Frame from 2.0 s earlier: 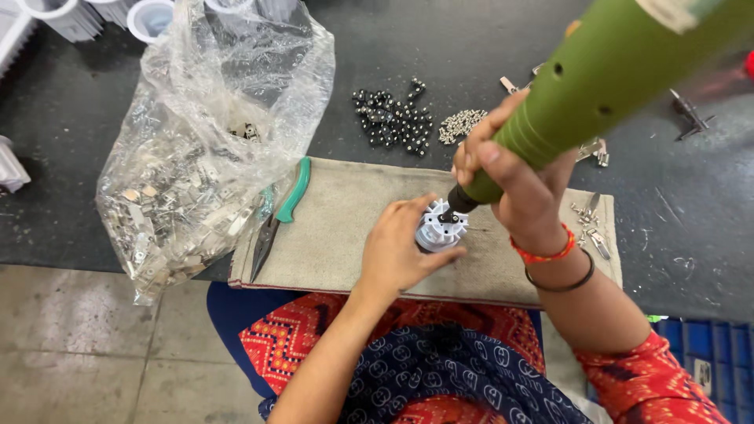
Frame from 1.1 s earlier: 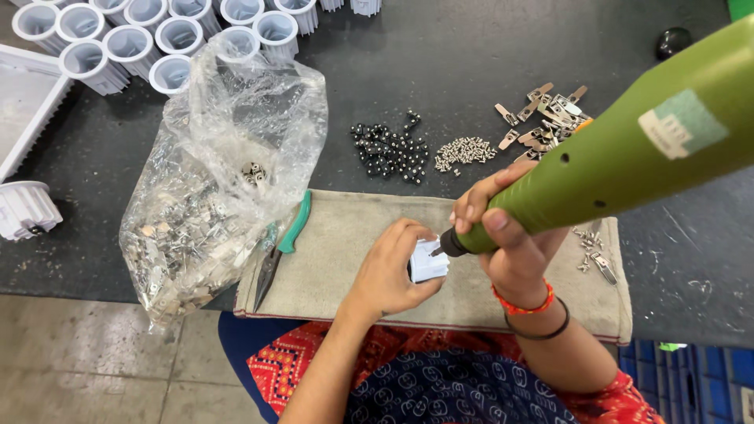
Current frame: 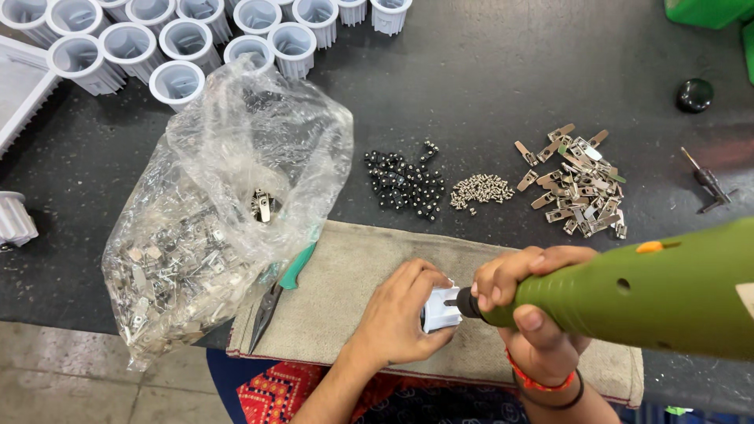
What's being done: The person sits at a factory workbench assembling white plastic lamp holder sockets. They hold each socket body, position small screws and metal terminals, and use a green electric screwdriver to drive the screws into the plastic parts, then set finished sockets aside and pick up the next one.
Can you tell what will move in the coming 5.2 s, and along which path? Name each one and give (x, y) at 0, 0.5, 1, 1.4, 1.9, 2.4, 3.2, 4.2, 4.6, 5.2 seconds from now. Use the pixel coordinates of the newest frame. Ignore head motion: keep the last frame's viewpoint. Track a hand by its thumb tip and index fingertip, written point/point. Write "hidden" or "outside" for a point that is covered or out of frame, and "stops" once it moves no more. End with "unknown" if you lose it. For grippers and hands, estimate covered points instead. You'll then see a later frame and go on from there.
green electric screwdriver: (630, 292) (610, 185) (609, 141) (564, 88) stops
white plastic lamp socket: (442, 309) (431, 305) (433, 305) (437, 297) (446, 290) (446, 292) (441, 309) (450, 303) stops
flat metal terminal: hidden hidden hidden hidden (487, 252) (489, 273) (458, 312) (452, 305) (453, 307) hidden
left hand: (447, 328)/(445, 285) (443, 327)/(435, 269) (458, 322)/(421, 261) (456, 313)/(427, 254) (461, 311)/(427, 251) (463, 311)/(425, 248) (459, 330)/(434, 263) (462, 315)/(460, 270) stops
right hand: (528, 312)/(540, 267) (480, 271)/(489, 236) (484, 316)/(482, 266) (524, 181)/(523, 170) (502, 257)/(500, 246) (497, 288)/(499, 277) (457, 327)/(460, 308) (483, 229)/(482, 220) (472, 217)/(474, 209) (465, 316)/(462, 303)

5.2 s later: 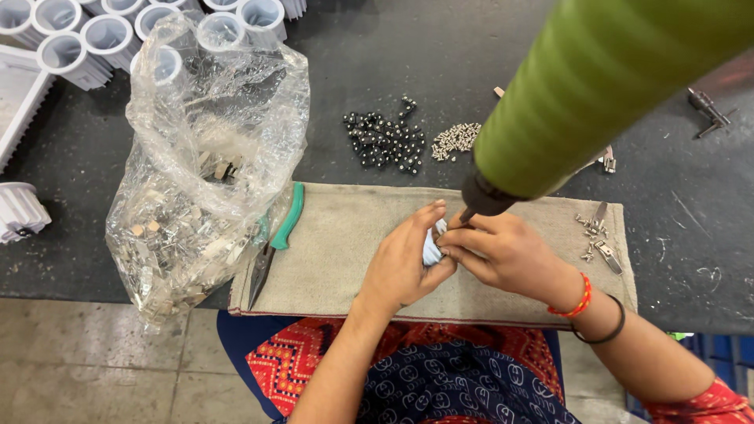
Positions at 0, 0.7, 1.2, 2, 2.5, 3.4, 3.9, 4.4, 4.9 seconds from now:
green electric screwdriver: (583, 88) (583, 88) (583, 88) (583, 88) (516, 85) (620, 163) (609, 196) (588, 237) (604, 147)
white plastic lamp socket: (432, 245) (433, 245) (433, 242) (435, 241) (441, 241) (442, 237) (447, 236) (459, 239) (438, 246)
flat metal terminal: hidden hidden hidden hidden (441, 242) (446, 239) (448, 238) (461, 241) (439, 254)
left hand: (452, 257)/(440, 207) (454, 255)/(440, 206) (453, 252)/(437, 205) (453, 253)/(437, 204) (457, 247)/(438, 204) (460, 247)/(439, 202) (463, 248)/(442, 203) (473, 252)/(451, 205) (453, 263)/(429, 211)
right hand: (451, 255)/(446, 242) (450, 241)/(449, 234) (449, 239)/(450, 231) (447, 236)/(451, 228) (535, 131)/(551, 83) (523, 178)/(552, 155) (532, 198)/(566, 169) (608, 248)/(626, 199) (551, 167)/(575, 138)

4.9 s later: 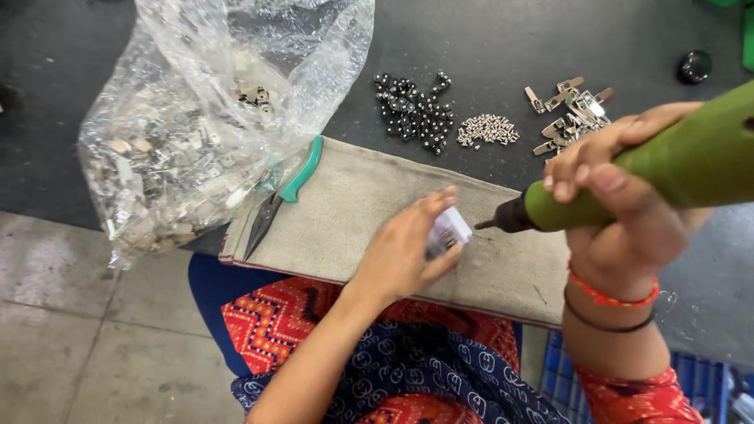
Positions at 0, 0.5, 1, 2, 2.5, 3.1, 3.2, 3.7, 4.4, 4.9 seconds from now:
green electric screwdriver: (648, 167) (686, 177) (655, 185) (640, 99) outside stops
white plastic lamp socket: (449, 232) (443, 251) (441, 245) (426, 227) stops
flat metal terminal: hidden hidden hidden hidden hidden hidden hidden (476, 211) (438, 224) (432, 222)
left hand: (459, 251)/(447, 195) (454, 266)/(444, 206) (454, 261)/(442, 206) (440, 249)/(430, 197) (441, 244)/(424, 193) (445, 238)/(426, 185) (444, 238)/(426, 183) (444, 242)/(432, 187) (443, 242)/(431, 186) (442, 242)/(443, 192)
right hand: (608, 175)/(636, 152) (600, 193)/(634, 169) (535, 208)/(567, 186) (584, 187)/(578, 112) (568, 115)/(559, 103) (510, 179)/(514, 174) (486, 209)/(492, 203) (479, 231)/(485, 211) (441, 241)/(446, 223) (438, 239)/(443, 230)

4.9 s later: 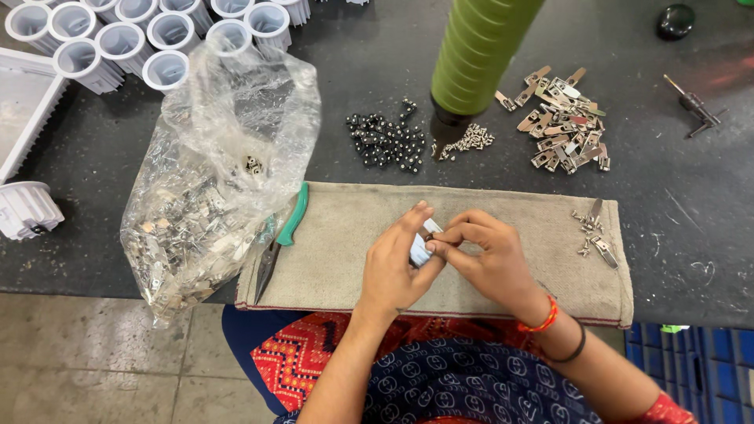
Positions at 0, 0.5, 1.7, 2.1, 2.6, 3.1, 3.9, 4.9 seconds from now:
green electric screwdriver: (481, 59) (481, 59) (481, 59) (481, 59) (481, 59) (569, 74) (597, 181) (588, 235)
white plastic lamp socket: (423, 245) (428, 243) (428, 244) (431, 243) (430, 242) (435, 238) (434, 239) (450, 240)
flat metal terminal: (428, 236) (432, 244) hidden (440, 237) (441, 239) (438, 235) (439, 239) (453, 248)
left hand: (440, 253)/(427, 205) (442, 251)/(431, 210) (450, 254)/(435, 206) (451, 253)/(435, 206) (451, 252)/(434, 204) (453, 245)/(433, 202) (453, 244)/(434, 203) (465, 258)/(446, 215)
right hand: (437, 250)/(439, 241) (453, 159)/(455, 151) (452, 248)/(442, 241) (447, 238)/(448, 230) (449, 234)/(450, 227) (558, 124)/(558, 112) (530, 184)/(545, 168) (529, 225)/(544, 188)

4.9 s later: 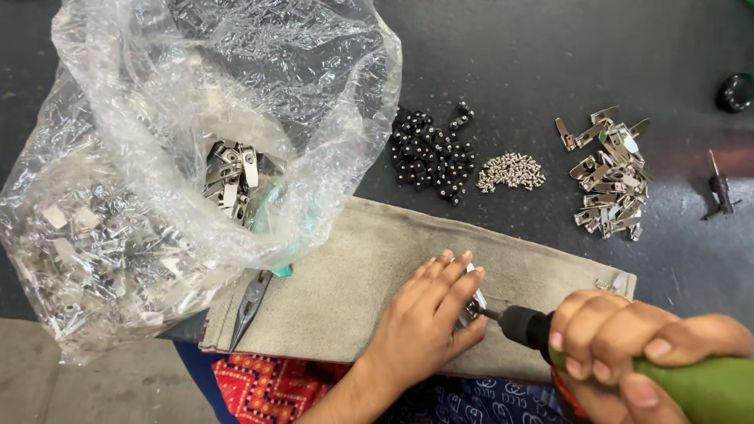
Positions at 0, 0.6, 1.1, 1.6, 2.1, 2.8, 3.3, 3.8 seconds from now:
green electric screwdriver: (654, 371) (744, 254) outside stops
white plastic lamp socket: (471, 297) (457, 291) (444, 280) (439, 282) (438, 284) (427, 286) (514, 213) (708, 31)
flat metal terminal: (474, 307) (464, 292) (452, 276) (446, 279) hidden hidden hidden hidden
left hand: (483, 319)/(475, 269) (470, 308)/(463, 244) (458, 295)/(449, 239) (455, 294)/(447, 237) (449, 309)/(452, 248) (439, 302)/(438, 244) (460, 310)/(461, 255) (454, 297)/(449, 261)
right hand: (632, 384)/(664, 347) (663, 378)/(657, 296) (454, 294)/(476, 275) (448, 293)/(472, 291) (440, 306)/(458, 287) (439, 295)/(452, 284) (493, 238)/(512, 186) (674, 9)/(703, 18)

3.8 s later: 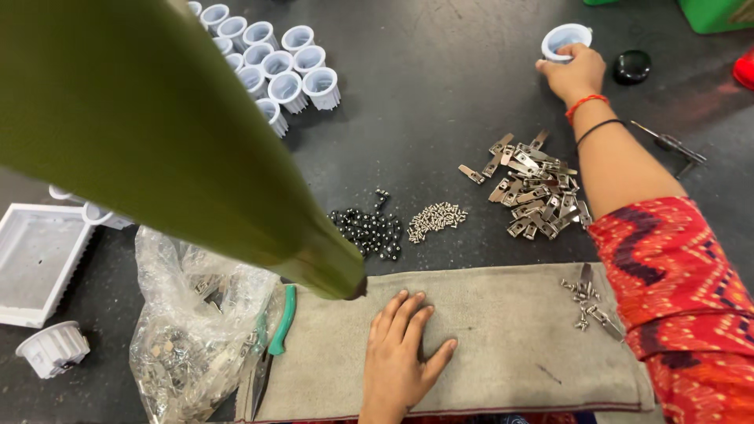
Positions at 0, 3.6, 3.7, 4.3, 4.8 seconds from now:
clear plastic bag of metal parts: (200, 330) (224, 304) stops
left hand: (448, 341)/(428, 308) (261, 267)/(240, 254) stops

